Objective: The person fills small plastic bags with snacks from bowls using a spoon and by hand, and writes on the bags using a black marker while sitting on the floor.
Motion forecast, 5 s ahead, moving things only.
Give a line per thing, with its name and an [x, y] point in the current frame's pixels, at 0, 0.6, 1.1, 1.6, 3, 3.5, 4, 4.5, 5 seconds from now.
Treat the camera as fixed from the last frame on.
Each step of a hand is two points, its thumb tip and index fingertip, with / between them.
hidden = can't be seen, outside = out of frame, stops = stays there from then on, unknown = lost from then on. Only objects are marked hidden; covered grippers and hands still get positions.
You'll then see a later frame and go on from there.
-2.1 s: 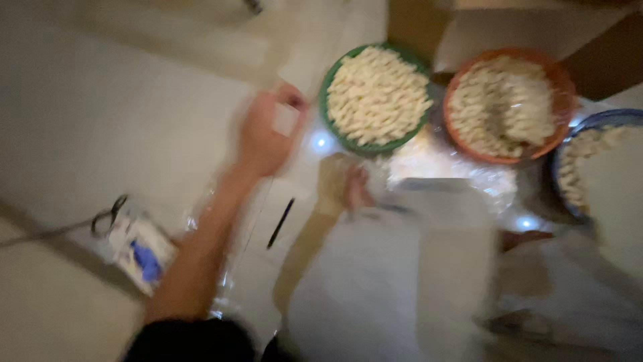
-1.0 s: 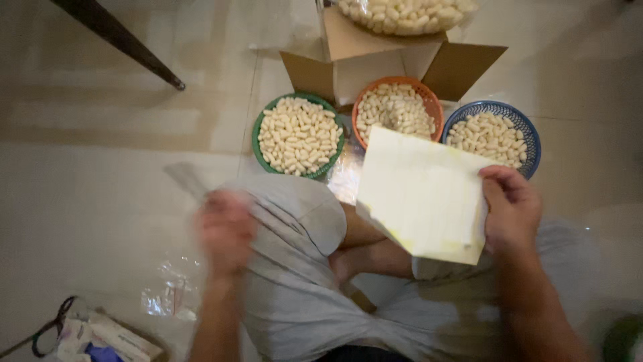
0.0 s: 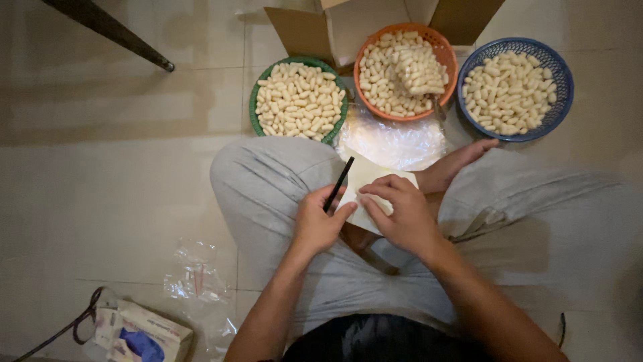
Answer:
black marker: [338, 186] [334, 192] [335, 144] [454, 34] [356, 85] [274, 21] [282, 27] outside [256, 6]
pale yellow sticker sheet: [378, 191] [370, 197] [392, 192] [496, 75] [429, 89] [345, 18] [322, 12] [325, 2] [301, 15]
small white sticker label: hidden hidden [422, 177] [535, 54] [476, 65] [452, 14] [488, 36] [473, 43] [470, 49]
left hand: [359, 204]/[351, 190] [352, 208]/[350, 195] [341, 169]/[341, 152] [453, 70]/[428, 75] [380, 108]/[377, 94] [302, 41]/[295, 33] [307, 52]/[299, 52] [310, 20]/[305, 23] [281, 21]/[268, 25]
right hand: [362, 200]/[360, 193] [395, 167]/[398, 165] [427, 177]/[430, 176] [535, 55]/[540, 56] [476, 70]/[480, 68] [454, 20]/[457, 21] [490, 44]/[494, 44] [479, 50]/[482, 49] [474, 55]/[476, 53]

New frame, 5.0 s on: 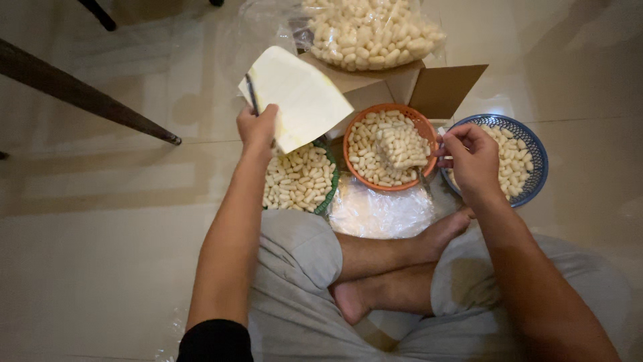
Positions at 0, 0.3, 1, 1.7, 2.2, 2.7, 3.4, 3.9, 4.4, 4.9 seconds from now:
black marker: [253, 99] [238, 95] [224, 26] outside [382, 40] [378, 31] [289, 50] [337, 153] [331, 160] [353, 167]
pale yellow sticker sheet: [294, 98] [282, 101] [300, 50] [370, 29] [357, 45] [352, 42] [330, 50] [391, 150] [484, 151] [483, 157]
small white sticker label: [442, 132] [438, 133] [435, 133] [432, 134] [433, 138] [435, 138] [470, 122] [453, 136] [439, 149] [426, 160]
left hand: [277, 104]/[265, 106] [255, 102]/[247, 101] [249, 37]/[253, 33] [385, 19]/outside [391, 43]/[378, 30] [382, 48]/[370, 20] [317, 67]/[282, 54] [367, 167]/[363, 165] [344, 159]/[356, 158] [368, 170]/[369, 188]
right hand: [446, 137]/[448, 135] [442, 139]/[443, 136] [439, 138]/[442, 139] [433, 140]/[436, 141] [438, 143]/[438, 143] [439, 143]/[439, 144] [473, 125]/[475, 131] [435, 174]/[436, 175] [512, 161]/[513, 160] [431, 164]/[431, 161]

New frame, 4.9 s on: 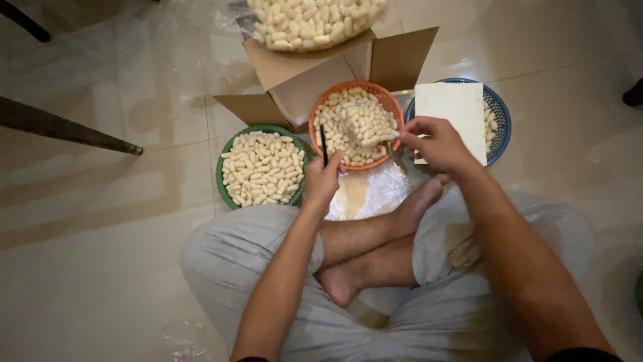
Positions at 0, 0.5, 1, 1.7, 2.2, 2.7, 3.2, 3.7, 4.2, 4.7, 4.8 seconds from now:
black marker: [325, 151] [344, 111] [333, 140] [343, 149] [346, 151] [343, 149] [341, 147] [339, 146] stops
small white sticker label: [396, 134] [387, 145] [378, 156] [369, 159] [371, 160] [371, 159] [372, 157] [370, 158] hidden hidden hidden
small clear bag of snacks: [369, 123] [373, 126] [371, 145] [364, 152] [368, 153] [366, 154] stops
left hand: [340, 152]/[344, 171] [373, 129]/[335, 118] [368, 157]/[352, 141] [361, 161]/[348, 137] [367, 163]/[353, 143] [365, 158]/[352, 141] [367, 160]/[350, 142] [356, 157]/[350, 141] [369, 162]/[349, 141] [364, 159]/[348, 140] [363, 158]/[349, 139]
right hand: [401, 137]/[402, 135] [399, 140]/[397, 139] [383, 152]/[378, 149] [374, 161]/[375, 157] [376, 160]/[378, 158] [378, 162]/[378, 160] [379, 159]/[379, 157] [375, 162]/[376, 160] [374, 160]/[378, 161] [376, 156]/[397, 148] [376, 157]/[400, 146]

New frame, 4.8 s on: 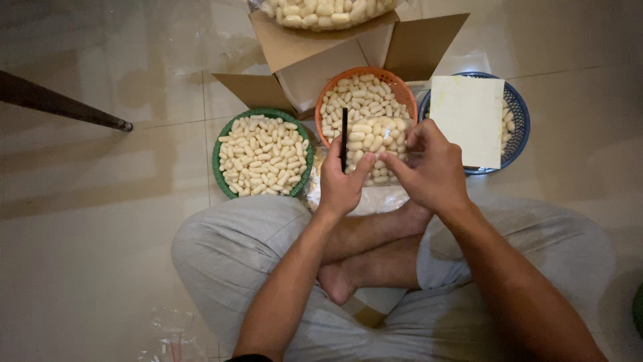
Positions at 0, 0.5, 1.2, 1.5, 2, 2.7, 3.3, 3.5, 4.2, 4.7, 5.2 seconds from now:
black marker: [344, 140] [345, 140] [389, 157] [436, 122] [453, 118] [433, 119] [428, 162] [428, 174] [431, 202] stops
small white sticker label: hidden hidden hidden hidden hidden hidden [374, 153] [373, 154] [385, 165] stops
small clear bag of snacks: [378, 151] [378, 152] [403, 183] [403, 186] [365, 153] [371, 155] [374, 153] [375, 156] [379, 162] stops
left hand: [373, 156]/[358, 133] [374, 157]/[358, 134] [400, 186]/[385, 156] [395, 191]/[384, 163] [365, 158]/[345, 144] [376, 159]/[354, 141] [362, 146]/[360, 131] [362, 146]/[358, 126] [374, 157]/[367, 138] stops
right hand: [387, 155]/[415, 145] [387, 156]/[405, 140] [393, 144]/[397, 152] [457, 96]/[451, 107] [487, 93]/[475, 106] [457, 119]/[456, 116] [390, 146]/[403, 147] [392, 152]/[403, 157] [380, 171]/[396, 180] [380, 170]/[396, 183] [382, 173]/[398, 185]

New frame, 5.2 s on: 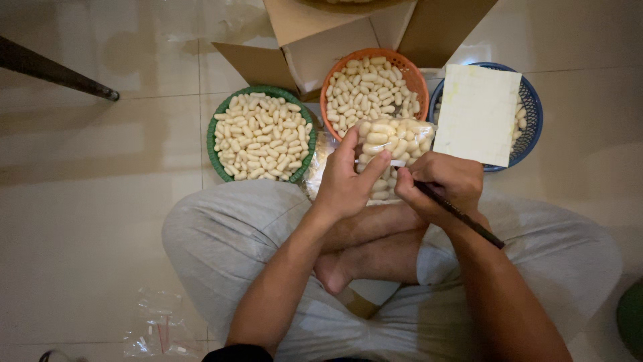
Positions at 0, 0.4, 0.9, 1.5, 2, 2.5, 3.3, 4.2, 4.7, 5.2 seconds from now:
black marker: [450, 207] [450, 205] [455, 205] [458, 201] [492, 173] [478, 200] [470, 206] stops
left hand: [386, 153]/[379, 131] [387, 154]/[377, 130] [387, 156]/[378, 127] [386, 158]/[377, 128] [387, 156]/[380, 107] [386, 162]/[363, 112] [389, 163]/[365, 117] stops
right hand: [395, 168]/[412, 183] [398, 165]/[413, 183] [397, 165]/[413, 185] [397, 165]/[413, 182] [438, 157]/[459, 171] [410, 173]/[433, 187] [405, 170]/[422, 189] stops

